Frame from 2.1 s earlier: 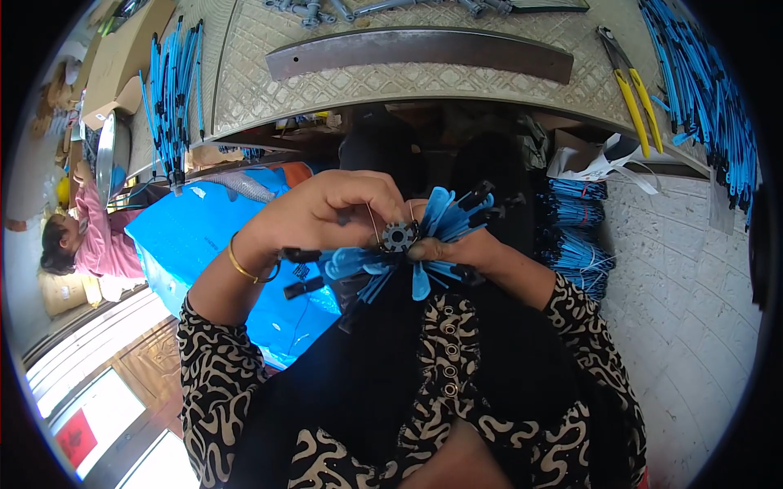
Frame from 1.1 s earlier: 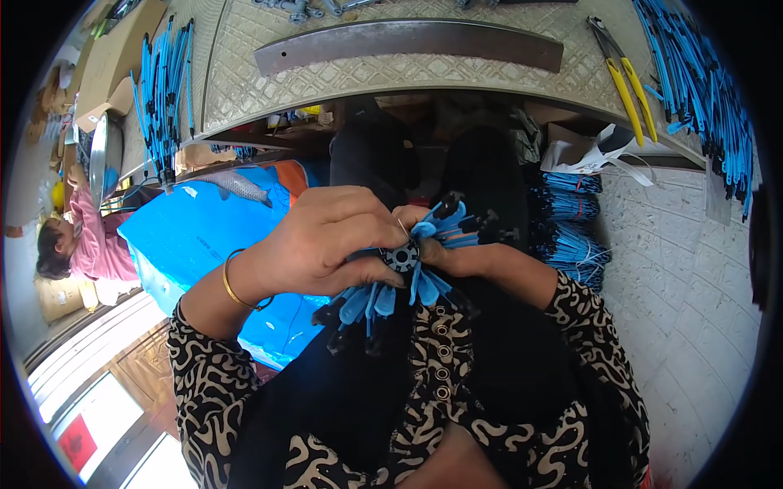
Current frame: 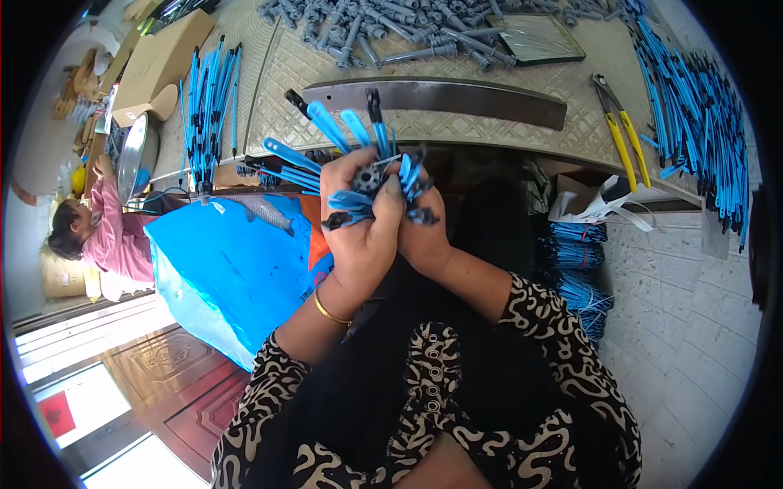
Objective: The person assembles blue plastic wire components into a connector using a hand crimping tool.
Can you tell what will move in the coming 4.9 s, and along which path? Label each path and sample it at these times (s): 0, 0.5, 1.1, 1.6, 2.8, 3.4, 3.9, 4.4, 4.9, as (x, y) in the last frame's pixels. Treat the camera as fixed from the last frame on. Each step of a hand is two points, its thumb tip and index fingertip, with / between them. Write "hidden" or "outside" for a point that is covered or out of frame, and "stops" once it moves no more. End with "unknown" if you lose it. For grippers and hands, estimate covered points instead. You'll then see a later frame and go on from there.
blue rib assembly with grey hub: (365, 175) (370, 217) (397, 203) (406, 205) (402, 238) (419, 241) (419, 246) (396, 221) (380, 206)
yellow-handled pliers: (619, 123) (619, 123) (619, 123) (619, 123) (479, 317) (496, 270) (492, 267) (462, 272) (456, 235)
left hand: (394, 185)/(366, 158) (393, 212)/(382, 199) (419, 212)/(405, 189) (430, 217)/(421, 202) (428, 273)/(445, 236) (438, 282)/(464, 240) (437, 286)/(460, 250) (416, 268)/(430, 233) (410, 246)/(416, 211)
right hand: (380, 207)/(386, 178) (438, 240)/(419, 205) (434, 216)/(428, 199) (441, 228)/(440, 213) (492, 365)/(485, 346) (511, 308)/(495, 295) (509, 305)/(493, 288) (484, 291)/(450, 302) (487, 284)/(465, 233)

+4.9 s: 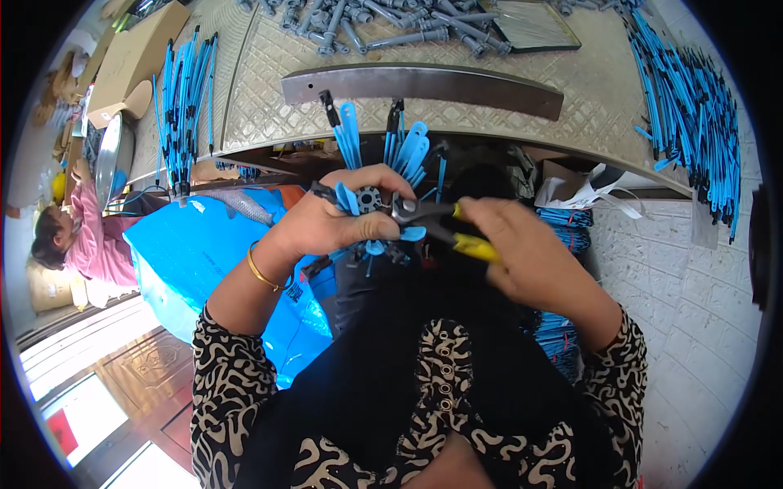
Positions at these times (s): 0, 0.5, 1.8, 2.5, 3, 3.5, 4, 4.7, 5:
blue rib assembly with grey hub: (369, 199) (387, 197) (383, 215) (375, 215) (374, 197) (179, 88) (202, 62) hidden hidden
yellow-handled pliers: (450, 227) (457, 250) (459, 249) (447, 257) (485, 240) (626, 131) (629, 137) stops
left hand: (404, 243)/(408, 203) (407, 239)/(420, 204) (410, 264)/(433, 217) (393, 278)/(423, 235) (385, 222)/(387, 175) (183, 38)/(170, 24) (208, 38)/(192, 6) (207, 76)/(191, 33) unknown
right hand: (482, 277)/(458, 225) (483, 289)/(453, 248) (485, 267)/(480, 279) (459, 277)/(458, 284) (501, 257)/(508, 231) (630, 144)/(636, 137) (638, 74)/(641, 75) (702, 84)/(692, 76) (684, 144)/(684, 126)

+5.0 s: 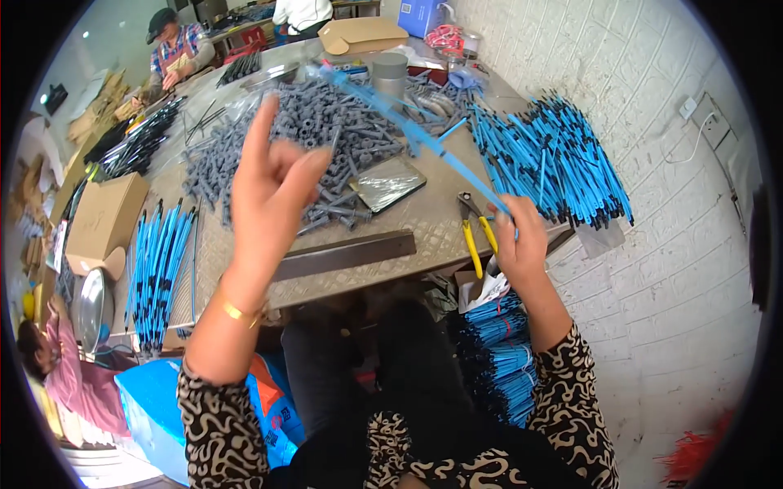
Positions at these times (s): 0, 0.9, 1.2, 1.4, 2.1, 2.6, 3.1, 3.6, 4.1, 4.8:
bunch of blue ribs: (416, 132) (337, 283) (348, 251) (333, 228) (279, 247) (320, 315) (323, 308) (312, 251) (333, 280) (318, 267)
blue folding rib: hidden hidden (493, 123) (427, 138) (368, 227) (354, 312) hidden hidden hidden hidden
blue folding rib: hidden hidden hidden hidden hidden hidden (472, 113) (371, 245) hidden hidden
left hand: (316, 155)/(310, 122) (311, 269)/(349, 252) (340, 204)/(355, 184) (333, 179)/(336, 156) (246, 206)/(286, 200) (242, 289)/(275, 293) (304, 282)/(332, 256) (309, 201)/(306, 202) (306, 269)/(327, 251) (308, 233)/(318, 210)
right hand: (505, 211)/(502, 196) (493, 145)/(497, 136) (513, 187)/(511, 176) (488, 221)/(484, 213) (457, 284)/(448, 271) (476, 138)/(483, 136) (490, 139)/(496, 148) (448, 301)/(438, 290) (497, 147)/(498, 144) (502, 170)/(499, 185)

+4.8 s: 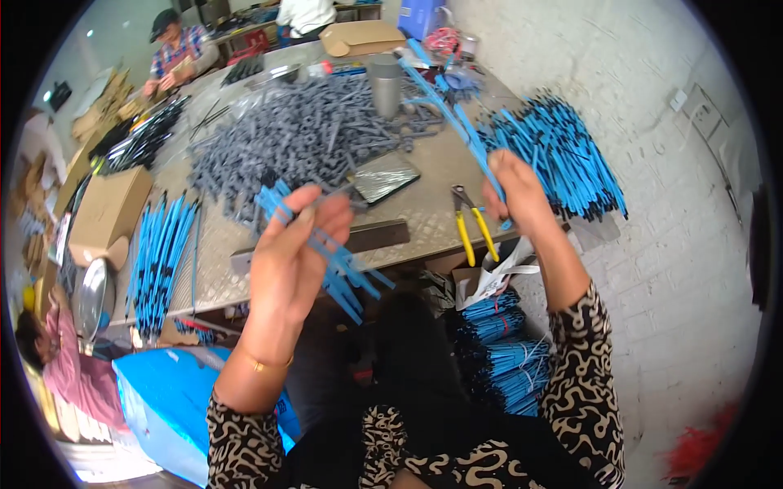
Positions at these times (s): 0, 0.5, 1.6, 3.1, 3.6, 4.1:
bunch of blue ribs: (316, 244) (315, 253) (313, 255) (318, 298) (318, 273) (315, 230)
blue folding rib: (459, 120) (339, 237) (362, 234) hidden hidden hidden
blue folding rib: hidden hidden hidden hidden (507, 121) (367, 197)
left hand: (307, 212)/(317, 192) (325, 215)/(311, 201) (303, 223)/(295, 220) (289, 310)/(314, 302) (321, 281)/(344, 251) (309, 184)/(308, 170)
right hand: (493, 159)/(491, 174) (409, 282)/(400, 253) (417, 300)/(410, 288) (498, 148)/(500, 149) (513, 144)/(515, 147) (448, 253)/(446, 239)

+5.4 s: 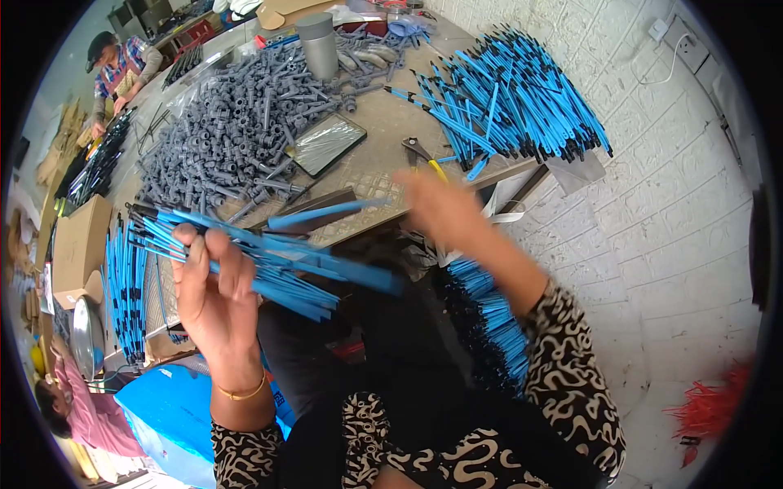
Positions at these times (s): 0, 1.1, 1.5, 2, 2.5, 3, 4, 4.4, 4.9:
bunch of blue ribs: (245, 259) (259, 251) (279, 275) (265, 249) (255, 307) (241, 281) (218, 275) (216, 278) (210, 305)
blue folding rib: hidden (520, 117) (309, 236) (306, 234) hidden hidden hidden hidden hidden
blue folding rib: hidden hidden hidden hidden hidden (445, 91) (246, 223) (251, 266) hidden
left hand: (187, 245)/(184, 220) (233, 221)/(245, 192) (254, 243)/(264, 219) (202, 218)/(206, 208) (277, 345)/(295, 328) (246, 290)/(257, 244) (208, 252)/(204, 239) (206, 250)/(191, 241) (203, 310)/(204, 292)
right hand: (407, 203)/(398, 181) (581, 252)/(554, 246) (396, 283)/(374, 281) (398, 261)/(376, 243) (459, 131)/(468, 128) (464, 115)/(466, 110) (324, 306)/(320, 302) (318, 321)/(314, 313) (339, 318)/(321, 296)

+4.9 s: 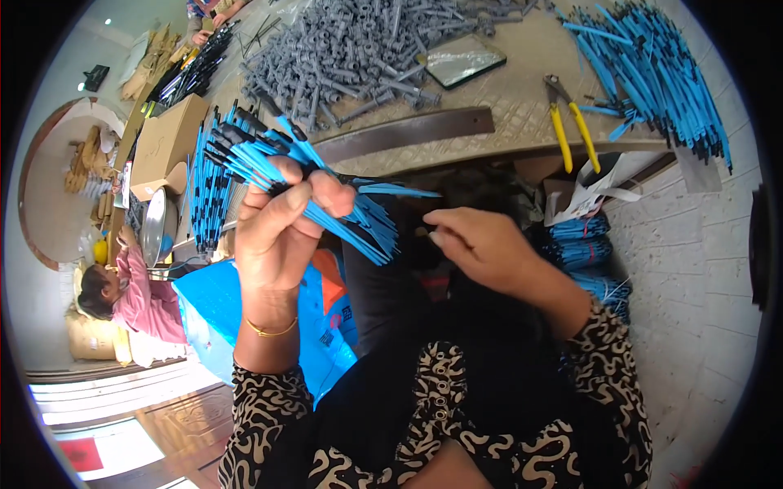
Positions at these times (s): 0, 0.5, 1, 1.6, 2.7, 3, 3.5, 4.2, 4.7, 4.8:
bunch of blue ribs: (306, 189) (279, 293) (295, 305) (307, 337) (305, 301) (321, 230) (339, 179) (349, 171) stops
thin metal wire: hidden hidden hidden hidden hidden hidden hidden (424, 54) (346, 125) (345, 124)
left hand: (296, 193)/(302, 173) (285, 292)/(294, 257) (301, 316)/(306, 279) (289, 324)/(299, 304) (338, 269)/(359, 337) (290, 248)/(354, 245) (358, 229)/(369, 188) (366, 173)/(371, 155) stops
right hand: (445, 240)/(432, 211) (364, 316)/(321, 222) (342, 288)/(317, 244) (351, 286)/(331, 252) (409, 319)/(348, 247) (385, 163)/(321, 192) (464, 54)/(465, 47) (434, 46)/(435, 44) (375, 125)/(369, 117) (376, 126)/(369, 116)

